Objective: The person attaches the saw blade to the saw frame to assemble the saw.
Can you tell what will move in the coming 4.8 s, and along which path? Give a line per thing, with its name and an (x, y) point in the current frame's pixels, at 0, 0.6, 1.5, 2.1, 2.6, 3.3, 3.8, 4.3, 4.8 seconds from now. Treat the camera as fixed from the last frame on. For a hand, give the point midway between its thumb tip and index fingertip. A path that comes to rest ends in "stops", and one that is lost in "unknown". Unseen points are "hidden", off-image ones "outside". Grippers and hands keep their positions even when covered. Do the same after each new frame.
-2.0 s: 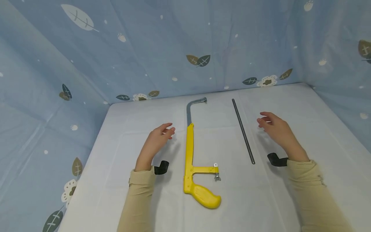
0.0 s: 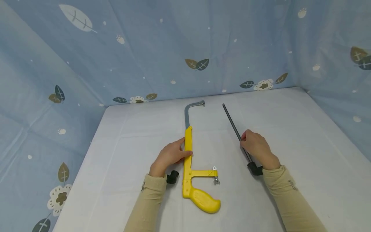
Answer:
thin metal saw blade: (238, 135) (237, 134) (228, 130) (217, 131) (213, 133) (212, 133) (212, 133) (211, 134) (210, 135)
right hand: (244, 142) (241, 141) (229, 134) (217, 134) (214, 137) (213, 138) stops

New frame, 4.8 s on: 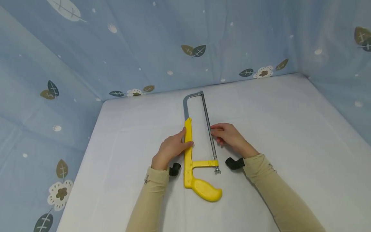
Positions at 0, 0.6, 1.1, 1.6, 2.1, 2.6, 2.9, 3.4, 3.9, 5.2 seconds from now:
right hand: (210, 131) (210, 130) (212, 129) (209, 135) (212, 151) (218, 166) (220, 173) (219, 178) stops

